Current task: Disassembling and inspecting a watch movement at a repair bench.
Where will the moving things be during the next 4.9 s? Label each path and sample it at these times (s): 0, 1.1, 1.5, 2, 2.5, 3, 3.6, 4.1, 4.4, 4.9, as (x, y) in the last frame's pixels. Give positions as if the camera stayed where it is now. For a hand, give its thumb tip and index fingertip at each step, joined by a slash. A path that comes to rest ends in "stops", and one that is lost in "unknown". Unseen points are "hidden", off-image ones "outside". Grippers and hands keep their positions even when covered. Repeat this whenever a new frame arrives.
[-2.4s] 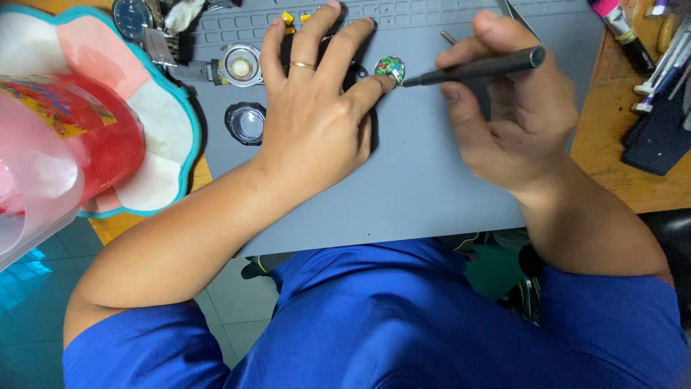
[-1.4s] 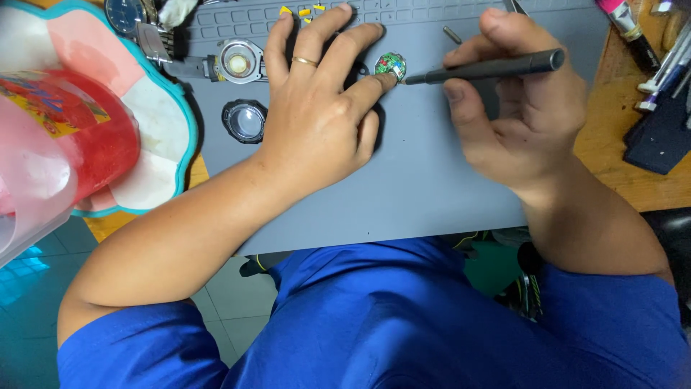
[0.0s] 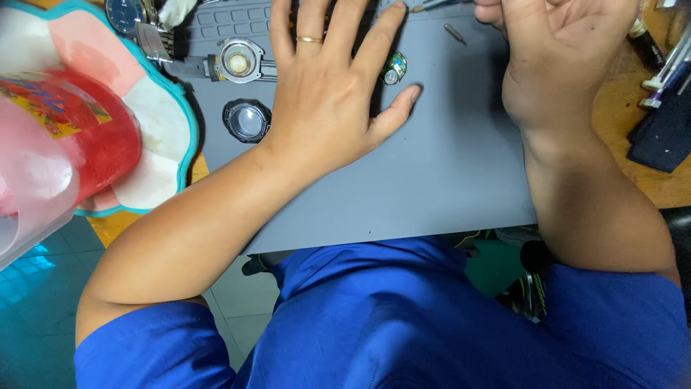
dark gray precision screwdriver: (464, 0) outside outside (544, 40) (507, 68) (501, 66) (490, 81) (480, 72) (481, 80) (480, 74)
silver button cell battery: (391, 77) (391, 77) (391, 77) (404, 72) (404, 66) (403, 66) (401, 67) (401, 66) (401, 67) hidden
left hand: (416, 88)/(396, 8) (414, 114)/(403, 15) (393, 90)/(393, 30) (391, 85)/(385, 46) (392, 81)/(391, 44) (389, 80)/(389, 42) (387, 81)/(387, 45) (387, 83)/(386, 47) (387, 82)/(386, 45) (388, 72)/(393, 68)
right hand: outside outside outside (525, 34)/(566, 14) (478, 68)/(515, 51) (473, 66)/(510, 49) (457, 82)/(482, 64) (455, 83)/(487, 34) (447, 93)/(469, 56) (456, 85)/(492, 36)

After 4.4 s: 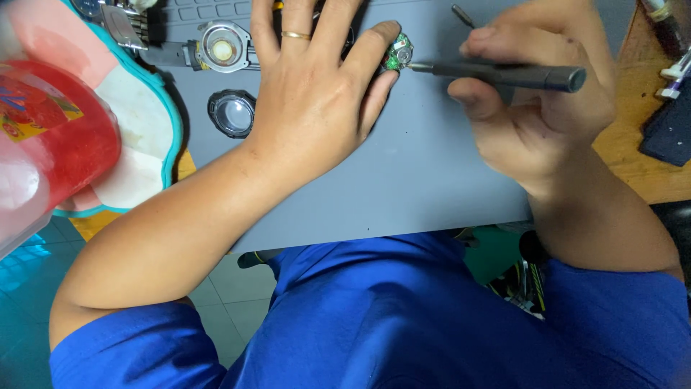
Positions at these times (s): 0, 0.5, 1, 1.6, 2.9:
left hand: (388, 71)/(388, 29) (389, 60)/(396, 56) stops
right hand: (459, 87)/(486, 43) (468, 76)/(515, 20) (477, 77)/(530, 1) (467, 77)/(518, 11) (463, 79)/(519, 10)

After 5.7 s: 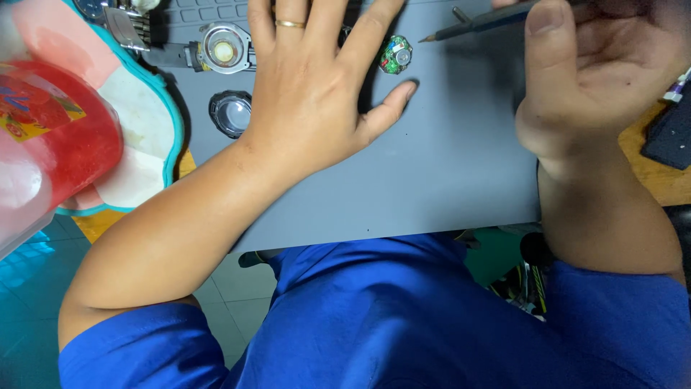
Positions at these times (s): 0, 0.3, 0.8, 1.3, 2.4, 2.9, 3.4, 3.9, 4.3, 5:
dark gray precision screwdriver: hidden (511, 14) (517, 20) (526, 30) (472, 121) (471, 118) (464, 121) (460, 117) (459, 113) (465, 75)
silver button cell battery: (403, 57) (401, 54) (417, 54) (426, 60) (413, 96) (415, 98) (420, 105) (424, 110) (425, 107) (444, 73)
small metal battery clip: (403, 55) (401, 52) (417, 53) (425, 64) (412, 96) (414, 99) (418, 106) (422, 111) (420, 105) (413, 84)
left hand: (407, 84)/outside (410, 100)/(382, 68) (404, 115)/(413, 61) (408, 90)/(402, 30) (410, 104)/(415, 89) (402, 102)/(423, 94) (410, 109)/(415, 95) (410, 110)/(415, 106) (409, 107)/(411, 104) (403, 91)/(400, 90)

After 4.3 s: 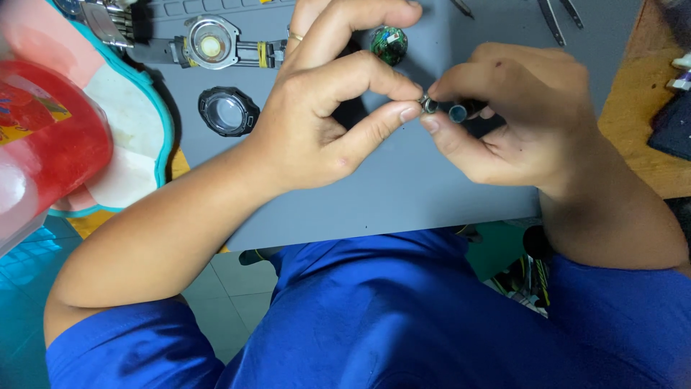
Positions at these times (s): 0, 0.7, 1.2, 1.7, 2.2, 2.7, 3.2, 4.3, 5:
dark gray precision screwdriver: (465, 109) (471, 69) (465, 75) (495, 35) (500, 48) (481, 83) (460, 96) (537, 44) (487, 102)
round green watch circuit board: (389, 45) (389, 45) (389, 45) (390, 47) (402, 61) (412, 79) (414, 89) (418, 95) (412, 73)
silver button cell battery: (430, 105) (449, 68) (439, 76) stops
small metal battery clip: (424, 102) (417, 80) (399, 107) (389, 100) stops
white plastic movement frame: hidden hidden hidden hidden hidden (413, 80) (412, 90) (416, 97) (411, 75)
left hand: (413, 106)/(415, 101) (407, 88)/(403, 87) (395, 108)/(377, 100) (387, 79)/(389, 4) (416, 81)/(393, 30) (419, 105)/(420, 49) (421, 117)/(422, 60) (410, 121)/(426, 71) (412, 89)/(413, 52)
right hand: (423, 106)/(435, 97) (460, 84)/(461, 60) (454, 91)/(456, 61) (480, 59)/(484, 27) (467, 58)/(471, 33) (433, 74)/(438, 62) (443, 77)/(429, 76) (526, 25)/(520, 32) (428, 78)/(442, 71)

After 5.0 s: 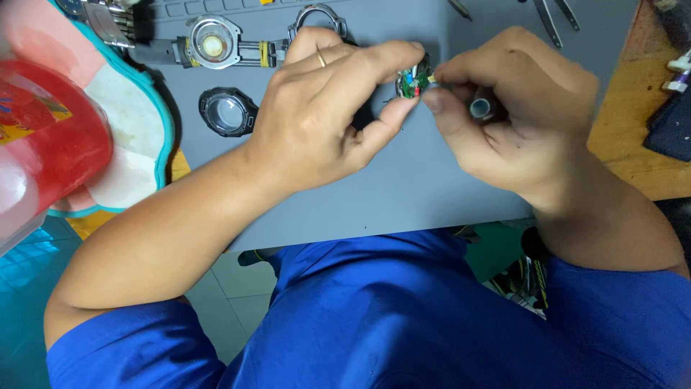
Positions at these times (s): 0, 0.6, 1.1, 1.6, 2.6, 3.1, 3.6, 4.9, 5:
dark gray precision screwdriver: (486, 106) (497, 95) (507, 86) (465, 102) (533, 66) (548, 61) (527, 63) (478, 100) (475, 94)
round green watch circuit board: (412, 78) (405, 69) (413, 71) (415, 85) (471, 42) (485, 57) (475, 62) (438, 107) (439, 112)
white plastic movement frame: (411, 79) (403, 71) (411, 73) (413, 87) (412, 69) (413, 57) (403, 65) stops
left hand: (413, 92)/(413, 57) (407, 82)/(403, 49) (411, 84)/(410, 51) (415, 93)/(418, 62) (411, 87)/(412, 56) (413, 74)/(412, 29) (396, 87)/(397, 20) (434, 120)/(430, 106) (434, 118)/(425, 107)
right hand: (428, 82)/(441, 75) (631, 21)/(621, 17) (453, 51)/(465, 47) (428, 78)/(437, 88) (484, 44)/(491, 61) (503, 47)/(502, 61) (488, 50)/(478, 57) (444, 90)/(449, 112) (440, 94)/(449, 115)

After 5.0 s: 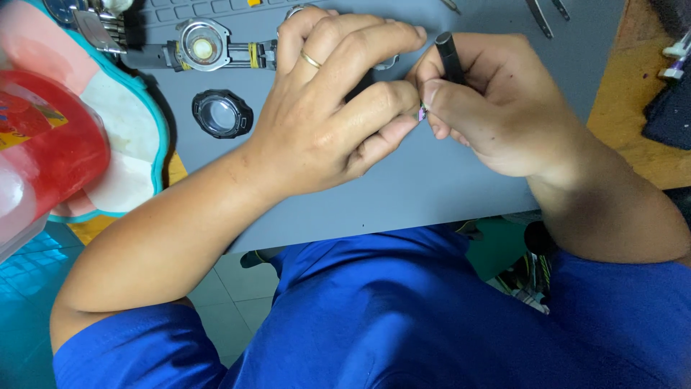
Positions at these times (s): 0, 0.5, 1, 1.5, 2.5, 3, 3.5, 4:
dark gray precision screwdriver: (458, 86) (453, 88) (451, 88) (449, 89) (476, 67) (459, 94) (457, 95) (454, 100)
round green watch circuit board: (421, 105) (417, 112) (416, 112) (415, 113) (431, 76) (419, 99) (413, 105) (390, 75)
left hand: (412, 110)/(405, 100) (413, 112)/(403, 102) (411, 109)/(399, 105) (411, 110)/(406, 104) (392, 108)/(385, 90) (395, 118)/(412, 51) (401, 119)/(411, 70) (391, 98)/(395, 42)
right hand: (424, 88)/(433, 108) (430, 98)/(434, 116) (431, 98)/(435, 117) (431, 99)/(434, 118) (442, 64)/(442, 81) (433, 86)/(412, 88) (434, 74)/(409, 82) (419, 66)/(406, 69)

